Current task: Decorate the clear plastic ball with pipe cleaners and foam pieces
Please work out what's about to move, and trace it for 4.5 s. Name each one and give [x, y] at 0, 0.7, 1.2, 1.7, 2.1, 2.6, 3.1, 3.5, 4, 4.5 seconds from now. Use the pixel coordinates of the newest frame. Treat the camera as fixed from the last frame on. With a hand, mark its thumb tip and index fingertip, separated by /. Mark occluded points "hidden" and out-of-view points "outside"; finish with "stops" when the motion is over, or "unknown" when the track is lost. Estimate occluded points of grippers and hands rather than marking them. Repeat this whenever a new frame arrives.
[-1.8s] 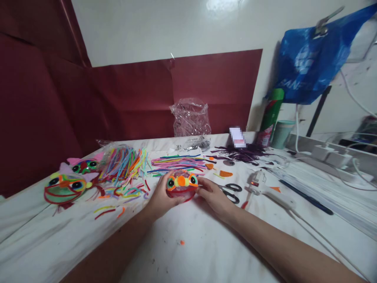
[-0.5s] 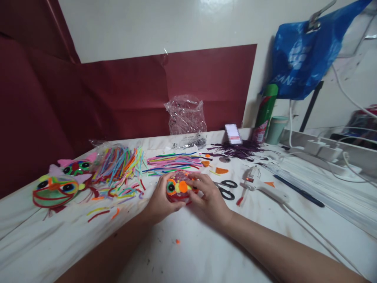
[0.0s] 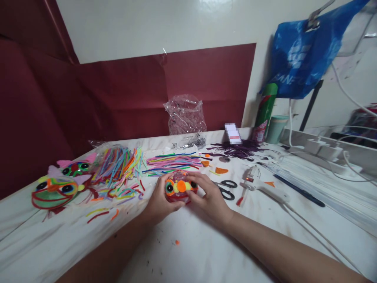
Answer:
right hand: [190, 190]/[184, 179] [191, 183]/[190, 173] [188, 186]/[189, 174] [193, 190]/[188, 174] [193, 190]/[189, 175] [191, 193]/[189, 177] [190, 184]/[191, 168] [183, 202]/[186, 174] [185, 204]/[188, 174] [183, 207]/[183, 176]

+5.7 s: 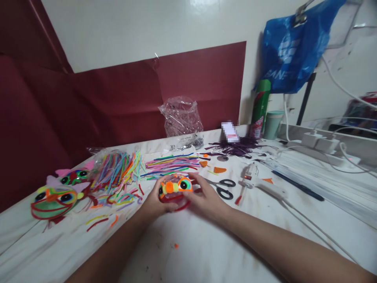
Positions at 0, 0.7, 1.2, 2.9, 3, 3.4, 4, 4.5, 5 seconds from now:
right hand: [185, 192]/[186, 174] [190, 185]/[188, 174] [189, 184]/[186, 177] [187, 187]/[185, 181] [187, 187]/[184, 181] [182, 193]/[183, 181] [184, 192]/[183, 183] [184, 189]/[183, 184] [184, 189]/[185, 187]

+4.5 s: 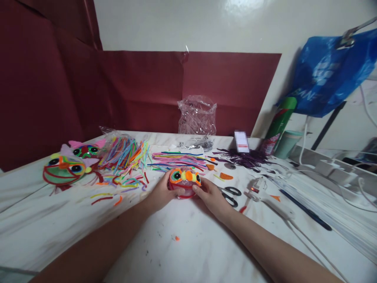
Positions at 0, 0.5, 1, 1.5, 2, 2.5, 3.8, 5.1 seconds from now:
left hand: [185, 189]/[181, 171] [184, 184]/[182, 170] [183, 191]/[178, 168] [179, 184]/[179, 174] [183, 192]/[175, 165] [184, 197]/[175, 166] stops
right hand: [193, 186]/[191, 181] [192, 186]/[192, 184] [190, 192]/[191, 178] [191, 190]/[192, 179] [193, 188]/[191, 176] [194, 188]/[194, 173] [191, 194]/[193, 172] [195, 196]/[192, 173]

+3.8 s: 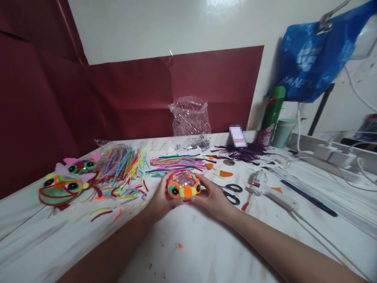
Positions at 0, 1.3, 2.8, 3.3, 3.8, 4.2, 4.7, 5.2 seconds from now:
orange foam piece: [210, 166] [210, 166] [210, 166] [211, 161] [201, 156] [179, 171] stops
right hand: [190, 198]/[191, 175] [194, 199]/[189, 177] [225, 157]/[223, 157] [209, 164]/[209, 165] [198, 159]/[201, 160] [179, 172]/[182, 177] [181, 174]/[185, 177] [181, 172]/[185, 177]

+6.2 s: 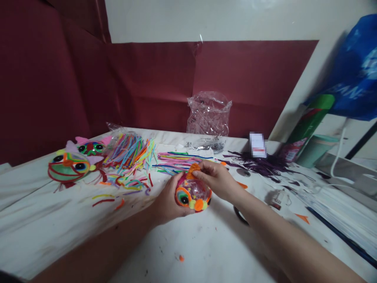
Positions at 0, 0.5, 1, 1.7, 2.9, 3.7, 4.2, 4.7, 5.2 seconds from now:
orange foam piece: [193, 171] [190, 174] [203, 159] [205, 162] [161, 169] [165, 176] [165, 175] [160, 175] [165, 184]
white hot glue gun: hidden hidden hidden hidden hidden [285, 211] [265, 201] [239, 190] [243, 187]
left hand: [195, 212]/[184, 173] [196, 213]/[186, 175] [194, 209]/[184, 173] [191, 203]/[181, 172] [166, 166]/[161, 169] [169, 173]/[165, 173] [166, 172]/[165, 169] [160, 172]/[165, 172] [165, 184]/[172, 186]
right hand: [193, 172]/[197, 177] [192, 175]/[194, 180] [202, 160]/[207, 167] [204, 163]/[206, 166] [246, 168]/[239, 164] [294, 222]/[298, 225] unknown

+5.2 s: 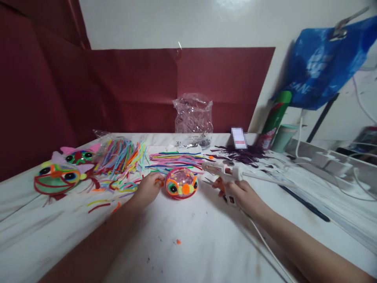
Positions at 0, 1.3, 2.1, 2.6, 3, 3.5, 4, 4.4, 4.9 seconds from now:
white hot glue gun: [227, 175] [227, 174] [223, 179] [224, 178] [226, 180] [224, 190] [220, 186] [214, 198] [210, 203]
left hand: [159, 183]/[165, 183] [180, 194]/[174, 168] [185, 203]/[177, 172] [176, 189]/[167, 169] [177, 186]/[168, 169] [177, 189]/[167, 167] [177, 187]/[177, 174] [175, 188]/[175, 178] [175, 187]/[176, 178]
right hand: [224, 183]/[215, 188] [226, 181]/[221, 186] [223, 188]/[212, 192] [223, 187]/[213, 188] [223, 188]/[213, 192] [218, 195]/[207, 197] [214, 191]/[204, 192] [214, 210]/[213, 213] [212, 214]/[213, 216]

